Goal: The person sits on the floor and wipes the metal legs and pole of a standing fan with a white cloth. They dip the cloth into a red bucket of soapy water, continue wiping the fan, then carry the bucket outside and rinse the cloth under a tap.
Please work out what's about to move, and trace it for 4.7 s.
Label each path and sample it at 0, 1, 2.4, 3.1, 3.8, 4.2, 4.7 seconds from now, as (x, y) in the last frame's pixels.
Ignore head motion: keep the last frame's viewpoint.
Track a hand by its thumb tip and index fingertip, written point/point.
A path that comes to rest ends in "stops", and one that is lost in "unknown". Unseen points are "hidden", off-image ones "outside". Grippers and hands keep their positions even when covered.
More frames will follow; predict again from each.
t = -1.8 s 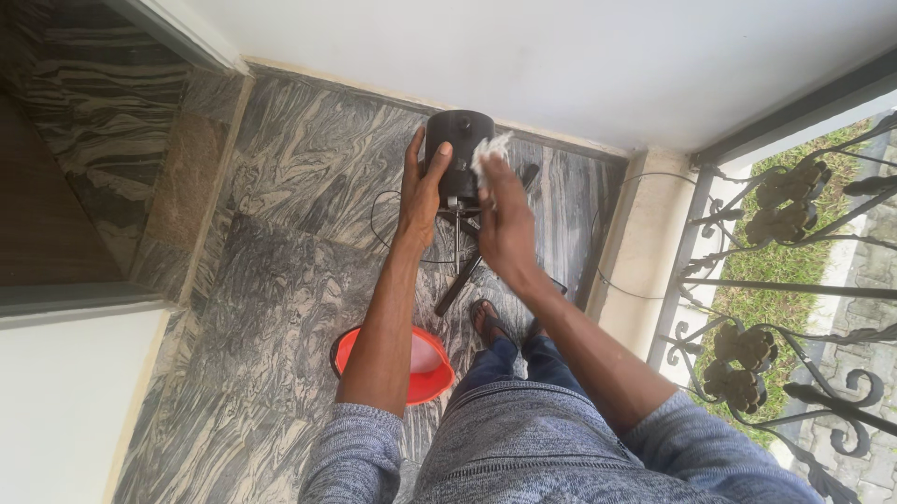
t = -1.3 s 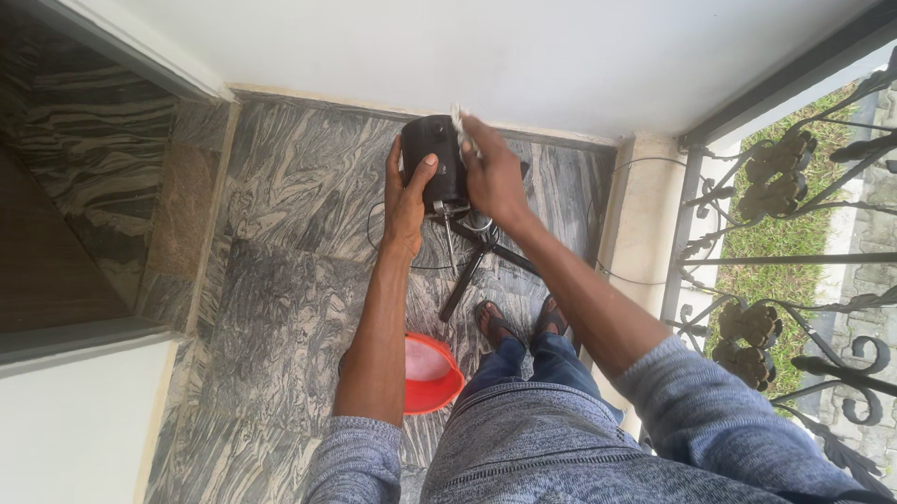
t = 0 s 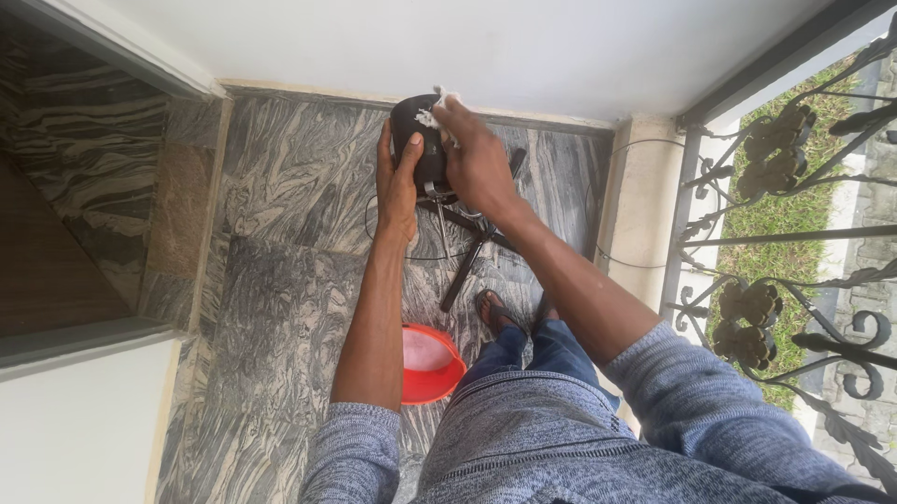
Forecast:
white cloth: (440, 109) (478, 182) (499, 185) (486, 170) (488, 174) (486, 194) (505, 190)
left hand: (417, 141)/(392, 121) (398, 140)/(400, 125) (475, 204)/(463, 194) (470, 203)/(456, 191) (471, 202)/(457, 190) (473, 200)/(462, 191) (470, 200)/(457, 201)
right hand: (451, 141)/(437, 106) (482, 176)/(484, 159) (496, 177)/(490, 162) (486, 184)/(481, 166) (482, 168)/(479, 160) (479, 184)/(477, 178) (491, 157)/(488, 172)

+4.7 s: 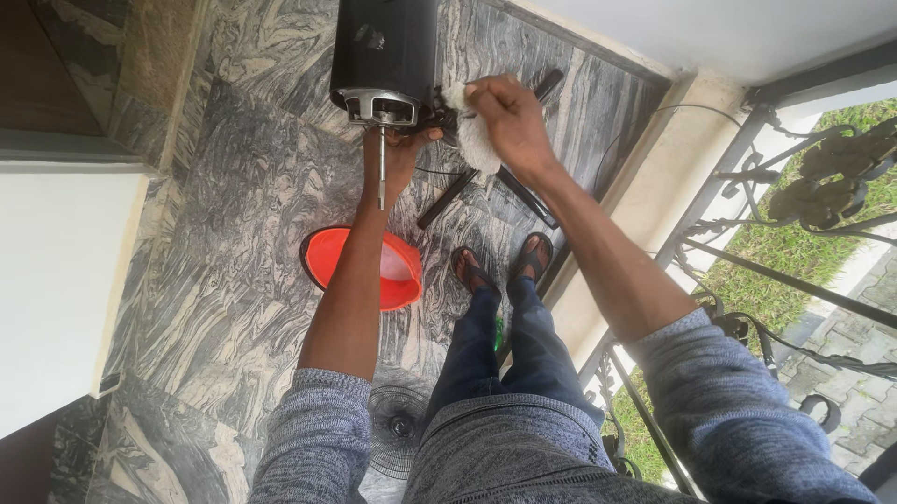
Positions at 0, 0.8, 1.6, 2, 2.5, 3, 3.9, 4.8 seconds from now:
white cloth: (474, 136) (449, 129) (443, 98) (450, 119) (443, 127) (433, 101) (453, 110) (449, 120)
left hand: (440, 132)/(424, 128) (431, 136)/(422, 117) (430, 133)/(426, 122) (420, 135)/(417, 130) (422, 136)/(421, 127) (428, 128)/(425, 121) (435, 133)/(430, 119) (440, 132)/(425, 118)
right hand: (467, 88)/(461, 105) (453, 96)/(441, 87) (439, 100)/(440, 90) (451, 89)/(447, 86) (451, 92)/(449, 89) (429, 100)/(431, 84) (444, 123)/(439, 107) (435, 117)/(442, 98)

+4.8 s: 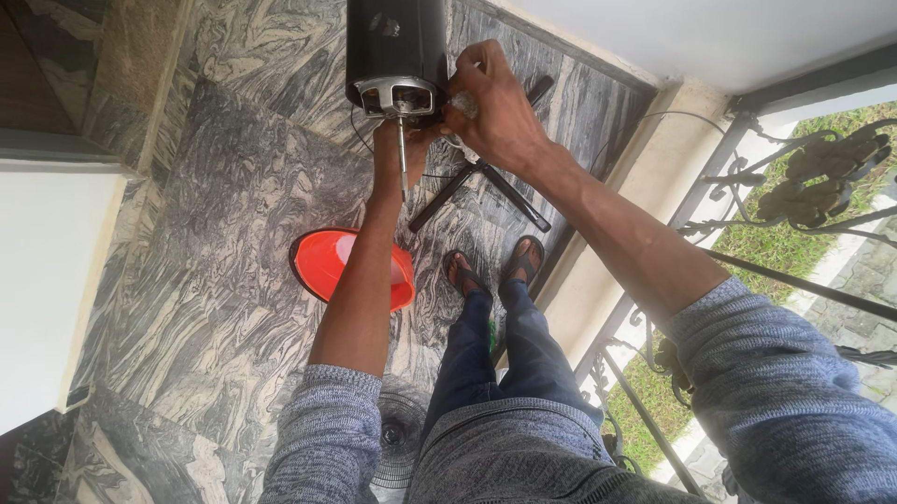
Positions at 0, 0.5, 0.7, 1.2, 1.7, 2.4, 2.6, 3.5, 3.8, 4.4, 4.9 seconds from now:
white cloth: (462, 115) (457, 127) (462, 121) (473, 92) (450, 107) (490, 103) (457, 94) (442, 127) (513, 164) (497, 99) (515, 116)
left hand: (448, 129)/(433, 115) (449, 129)/(438, 113) (449, 130)/(440, 114) (438, 130)/(428, 117) (430, 120)/(429, 107) (447, 128)/(434, 111) (444, 131)/(433, 112) (438, 132)/(427, 113) (455, 127)/(430, 106) (436, 130)/(429, 119) (443, 128)/(432, 106)
right hand: (449, 112)/(456, 92) (456, 110)/(450, 107) (447, 107)/(454, 81) (464, 92)/(467, 91) (447, 113)/(443, 84) (480, 108)/(476, 78) (450, 104)/(448, 80) (459, 134)/(436, 121) (509, 145)/(505, 124) (444, 98)/(447, 67) (443, 97)/(441, 70)

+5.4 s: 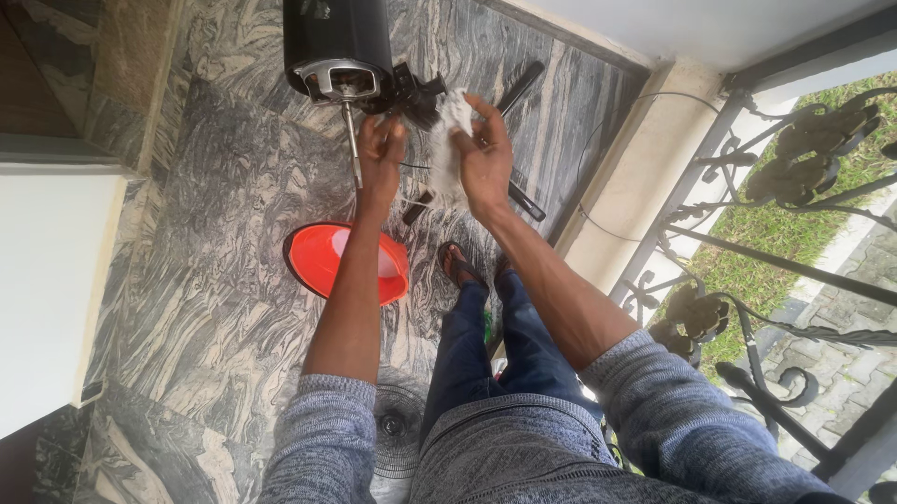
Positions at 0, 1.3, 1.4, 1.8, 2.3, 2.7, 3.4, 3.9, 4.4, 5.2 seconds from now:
white cloth: (448, 137) (400, 293) (394, 324) (386, 331) (435, 259) (569, 228) (551, 220) (447, 276) (245, 316) (208, 314)
black fan guard ring: (653, 168) (653, 168) (653, 168) (653, 168) (653, 168) (665, 164) (613, 174) (394, 266) (323, 278) (258, 310)
left hand: (399, 125)/(383, 107) (379, 299)/(386, 293) (368, 322)/(380, 317) (374, 368)/(377, 364) (428, 285)/(435, 271) (445, 273)/(446, 266) (449, 291)/(444, 280) (413, 274)/(415, 263) (268, 321)/(251, 302) (233, 329)/(195, 346)
right hand: (458, 137)/(470, 97) (391, 279)/(390, 269) (389, 305)/(394, 300) (388, 309)/(393, 288) (434, 261)/(435, 249) (560, 224)/(575, 217) (546, 217)/(549, 208) (446, 248)/(451, 252) (257, 332)/(250, 309) (211, 294)/(211, 303)

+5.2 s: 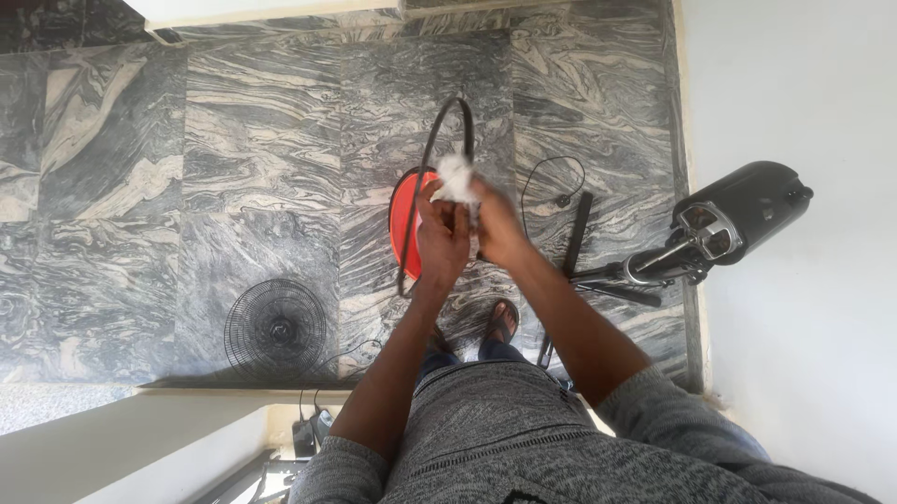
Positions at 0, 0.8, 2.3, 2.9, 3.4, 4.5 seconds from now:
white cloth: (454, 179) (441, 139) (432, 119) (439, 108) (423, 134) (428, 131)
black fan guard ring: (435, 199) (464, 193) (462, 156) (465, 145) (460, 130) (479, 112)
left hand: (462, 208)/(433, 184) (450, 232)/(454, 233) (448, 196)/(453, 196) (440, 227)/(442, 221) (446, 219)/(440, 215) (458, 204)/(458, 200)
right hand: (475, 177)/(462, 177) (478, 112)/(470, 115) (456, 110)/(475, 88) (468, 98)/(485, 70) (445, 120)/(463, 92) (446, 119)/(463, 80)

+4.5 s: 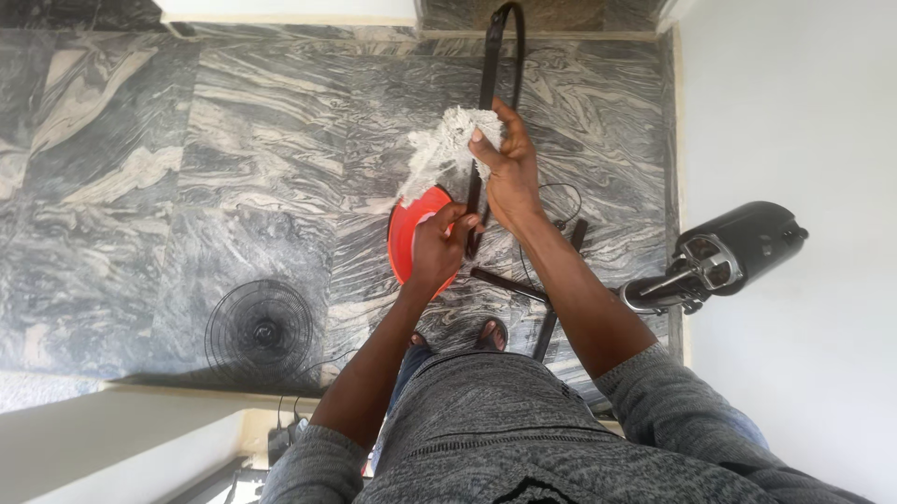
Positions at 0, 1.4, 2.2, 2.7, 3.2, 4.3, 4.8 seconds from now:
white cloth: (451, 146) (449, 255) (429, 228) (425, 230) (428, 223) (422, 241) (411, 231)
black fan guard ring: (495, 133) (352, 283) (315, 267) (340, 240) stops
left hand: (472, 219)/(472, 215) (307, 300)/(307, 300) (315, 312)/(316, 317) (403, 278)/(391, 269) (386, 262)/(381, 250) (419, 242)/(416, 234) (405, 238)/(397, 230)
right hand: (471, 136)/(487, 101) (448, 252)/(457, 233) (433, 233)/(438, 230) (434, 241)/(431, 233) (426, 250)/(423, 245) (419, 225)/(418, 233) (442, 211)/(440, 216)

